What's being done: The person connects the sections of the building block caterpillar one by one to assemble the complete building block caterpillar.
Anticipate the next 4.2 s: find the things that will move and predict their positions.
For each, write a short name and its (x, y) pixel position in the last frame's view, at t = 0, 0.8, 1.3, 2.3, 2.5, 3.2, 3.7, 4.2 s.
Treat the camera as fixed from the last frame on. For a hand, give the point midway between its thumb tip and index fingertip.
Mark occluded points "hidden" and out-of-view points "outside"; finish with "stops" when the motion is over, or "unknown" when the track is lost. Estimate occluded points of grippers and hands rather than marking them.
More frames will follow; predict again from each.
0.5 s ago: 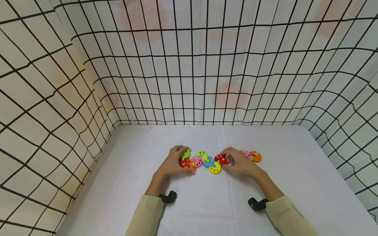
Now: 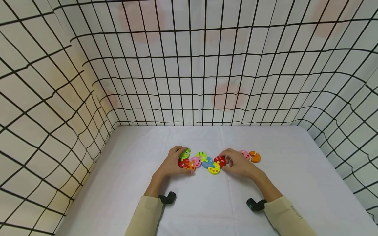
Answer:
pink dotted caterpillar block: (246, 155) (245, 156) (245, 156) (243, 159) (243, 160) (236, 156) (229, 155) (225, 156)
right hand: (223, 163) (232, 157) (243, 155) (243, 159) (243, 160) (238, 157) (230, 155) (226, 156)

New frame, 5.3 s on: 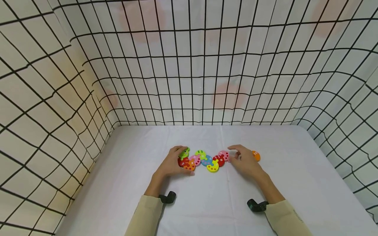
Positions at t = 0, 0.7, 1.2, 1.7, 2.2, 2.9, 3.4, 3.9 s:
orange caterpillar tail block: (256, 156) (256, 156) (255, 157) (256, 158) (250, 156) (236, 157) (232, 160) (233, 161)
right hand: (232, 153) (256, 155) (255, 156) (256, 157) (251, 156) (236, 158) (233, 160) (233, 161)

